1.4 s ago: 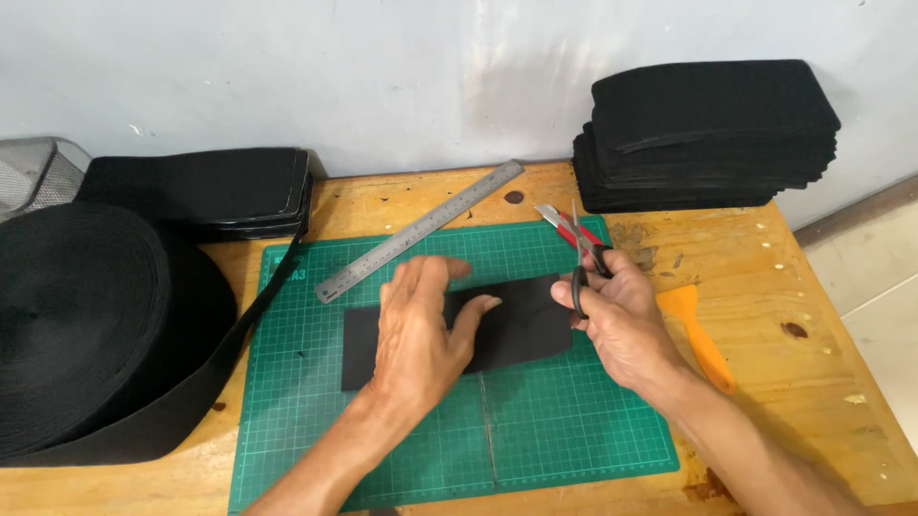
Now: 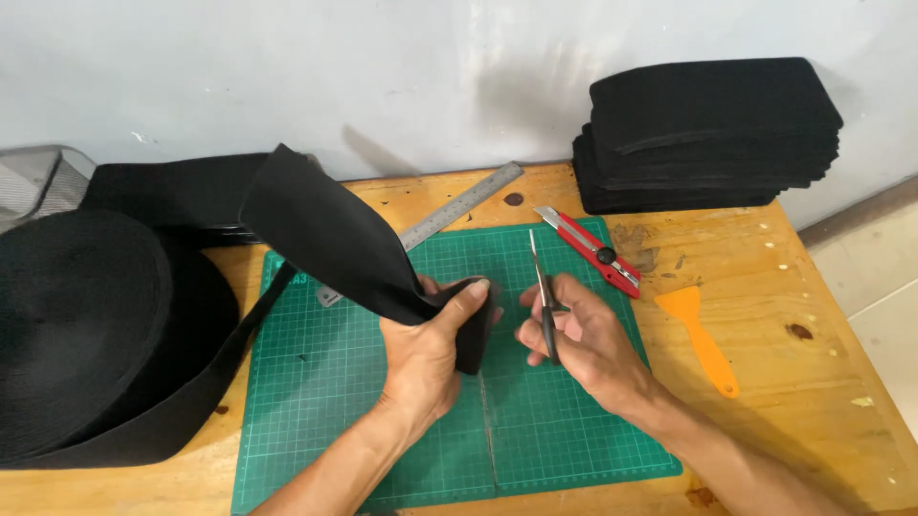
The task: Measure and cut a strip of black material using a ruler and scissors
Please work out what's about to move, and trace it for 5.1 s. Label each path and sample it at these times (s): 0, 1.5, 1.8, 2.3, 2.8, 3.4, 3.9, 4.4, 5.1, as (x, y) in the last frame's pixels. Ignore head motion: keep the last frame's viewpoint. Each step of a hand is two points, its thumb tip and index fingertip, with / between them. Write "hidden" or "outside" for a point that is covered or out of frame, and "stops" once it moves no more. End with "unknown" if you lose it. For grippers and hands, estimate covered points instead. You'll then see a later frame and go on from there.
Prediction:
black-handled scissors: (545, 297) (508, 326) stops
left hand: (488, 285)/(446, 297) (472, 282)/(467, 271) (473, 281)/(466, 273) (481, 289)/(476, 282) stops
right hand: (519, 329)/(534, 316) (500, 356)/(535, 381) (500, 355)/(533, 377) (510, 354)/(505, 379) (488, 361)/(531, 375) (493, 367)/(504, 377) (493, 370)/(528, 378) stops

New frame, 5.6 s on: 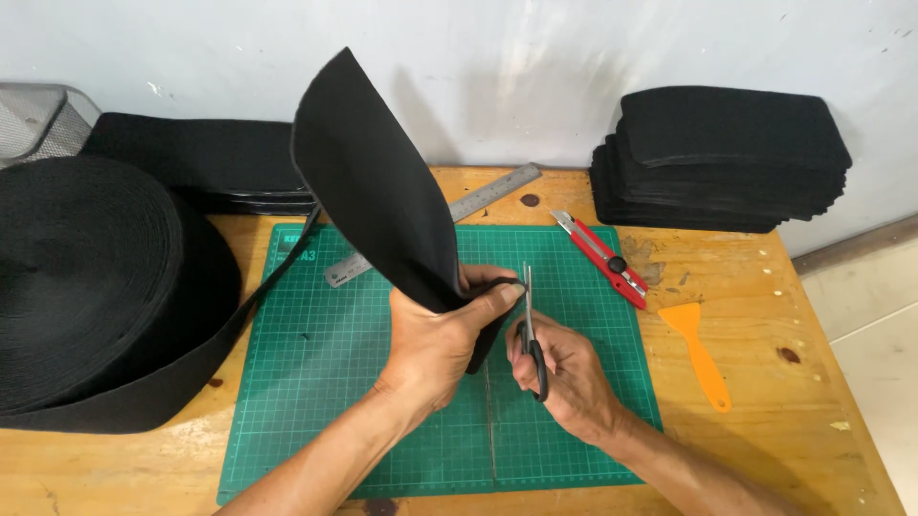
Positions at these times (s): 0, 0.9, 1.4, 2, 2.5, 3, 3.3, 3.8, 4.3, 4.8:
black fabric strip: (399, 222) (419, 212) (423, 210) (432, 209) (434, 206) (433, 206) (430, 205) (357, 206) (358, 208) (363, 201)
black-handled scissors: (529, 325) (527, 325) (526, 327) (525, 330) (524, 333) (525, 335) (523, 331) (585, 293) (527, 304) (504, 309)
left hand: (517, 288)/(513, 278) (513, 290)/(505, 278) (513, 292)/(505, 281) (508, 295)/(498, 273) (506, 298)/(496, 277) (503, 301)/(491, 280) (501, 298)/(489, 275) (478, 253)/(458, 242) (486, 262)/(453, 261) (481, 263)/(442, 268)
right hand: (519, 362)/(534, 382) (519, 358)/(520, 369) (519, 361)/(525, 375) (514, 368)/(525, 382) (508, 366)/(526, 387) (513, 370)/(530, 385) (511, 369)/(533, 387) (579, 316)/(562, 342) (511, 335)/(509, 350) (488, 336)/(500, 367)

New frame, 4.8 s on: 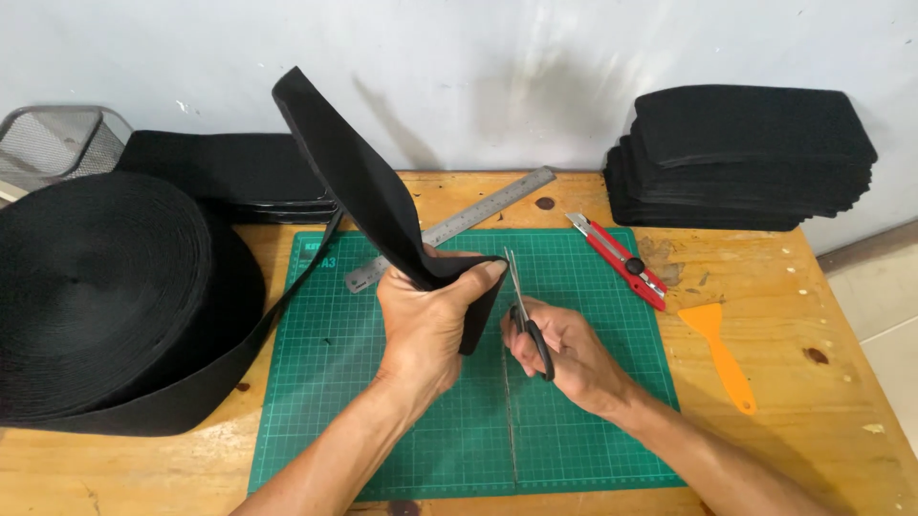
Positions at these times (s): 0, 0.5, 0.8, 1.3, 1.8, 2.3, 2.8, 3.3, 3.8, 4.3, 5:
left hand: (499, 266)/(461, 272) (504, 271)/(474, 275) (509, 276)/(480, 279) (501, 258)/(474, 257) (506, 261)/(482, 249) (510, 270)/(485, 264) (511, 273)/(471, 276) (509, 274)/(477, 274) (509, 274)/(476, 276) (516, 274)/(493, 273) (512, 276)/(492, 270)

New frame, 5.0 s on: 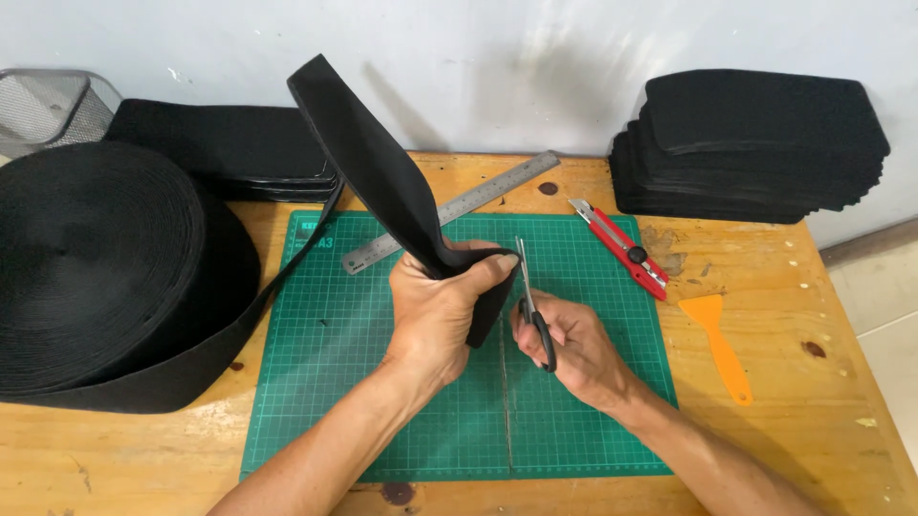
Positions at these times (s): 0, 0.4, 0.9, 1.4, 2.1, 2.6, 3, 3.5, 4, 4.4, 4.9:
black fabric strip: (397, 193) (403, 190) (414, 183) (417, 188) (379, 192) (382, 186) (383, 182) (384, 184) (383, 184) (388, 189) (397, 191)
black-handled scissors: (531, 302) (530, 302) (533, 304) (551, 289) (542, 300) (529, 311) (526, 308) (526, 309) (544, 297) (527, 305) (531, 304)
left hand: (514, 261)/(494, 254) (515, 260)/(497, 251) (516, 266)/(500, 253) (508, 262)/(491, 247) (509, 248)/(487, 236) (509, 257)/(468, 261) (507, 256)/(469, 264) (511, 256)/(477, 262) (503, 252)/(475, 256) (510, 257)/(482, 259) (515, 259)/(492, 258)
right hand: (512, 327)/(521, 353) (512, 328)/(525, 353) (517, 331)/(527, 354) (532, 311)/(544, 342) (524, 329)/(530, 352) (503, 342)/(522, 375) (502, 335)/(525, 371) (501, 337)/(525, 371) (524, 321)/(535, 354) (510, 331)/(518, 353) (517, 329)/(522, 355)

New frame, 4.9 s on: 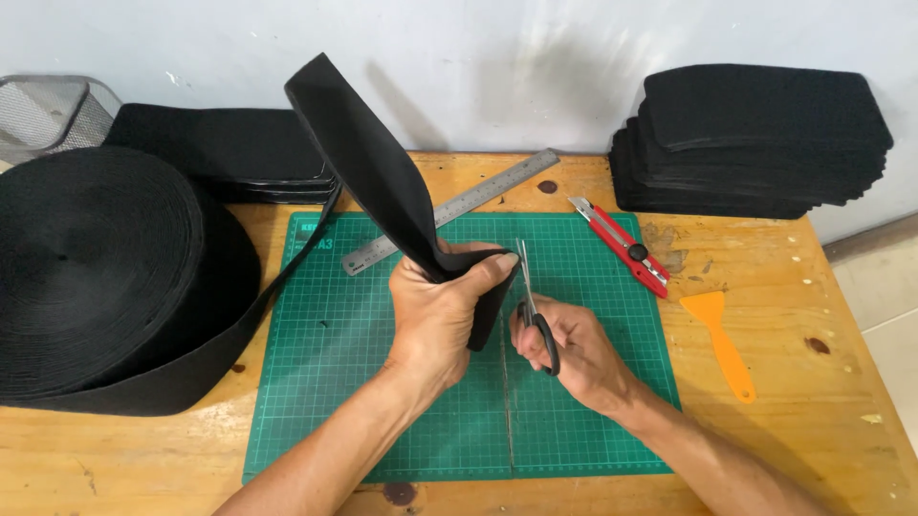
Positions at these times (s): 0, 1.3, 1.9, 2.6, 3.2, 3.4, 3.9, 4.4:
black fabric strip: (394, 192) (421, 204) (428, 192) (428, 209) (440, 216) (454, 228) (446, 219) (444, 204)
black-handled scissors: (531, 304) (557, 284) (553, 270) (658, 232) (587, 259) (580, 257) (584, 258) (604, 251)
left hand: (514, 259)/(490, 258) (517, 261)/(480, 244) (522, 260)/(479, 251) (483, 231)/(472, 228) (510, 257)/(506, 242) (521, 261)/(516, 246) (526, 265)/(514, 247) (517, 260)/(471, 241)
right hand: (516, 329)/(522, 355) (539, 303)/(538, 337) (539, 296)/(587, 282) (626, 252)/(618, 223) (554, 291)/(586, 255) (552, 290)/(582, 258) (555, 290)/(586, 263) (572, 275)/(588, 254)

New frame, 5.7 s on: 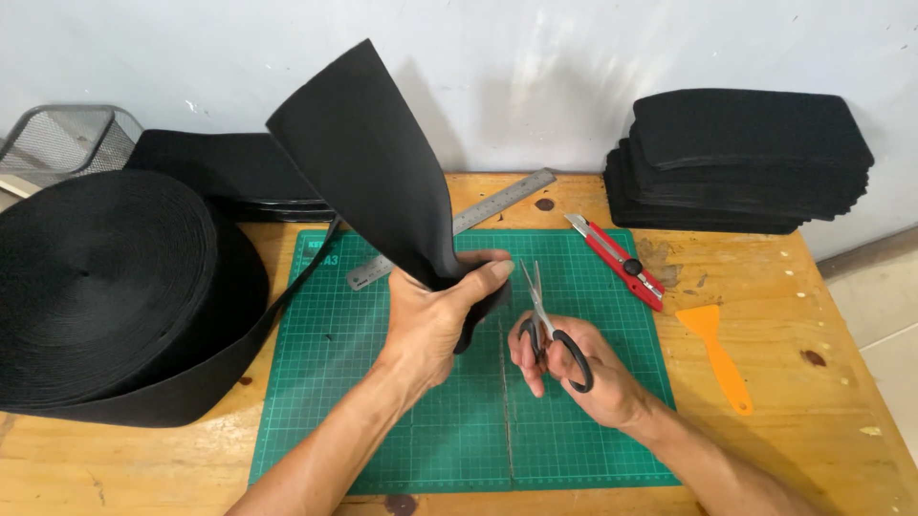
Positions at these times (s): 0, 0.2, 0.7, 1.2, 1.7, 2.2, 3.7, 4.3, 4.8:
black fabric strip: (394, 193) (424, 187) (424, 177) (445, 170) (460, 176) (451, 173) (482, 237) (371, 207) (371, 202)
black-handled scissors: (542, 322) (541, 325) (534, 338) (537, 338) (533, 338) (536, 337) (588, 277) (585, 283) (536, 319)
left hand: (507, 265)/(504, 260) (522, 277)/(511, 275) (501, 267)/(484, 274) (498, 283)/(486, 270) (495, 282)/(481, 267) (497, 280)/(482, 270) (556, 318)/(524, 285) (501, 263)/(468, 247) (515, 276)/(483, 261)
right hand: (555, 346)/(528, 373) (551, 352)/(526, 373) (532, 368)/(525, 372) (522, 372)/(529, 377) (521, 371)/(531, 374) (522, 369)/(534, 375) (555, 308)/(582, 283) (567, 298)/(551, 309) (526, 343)/(524, 364)

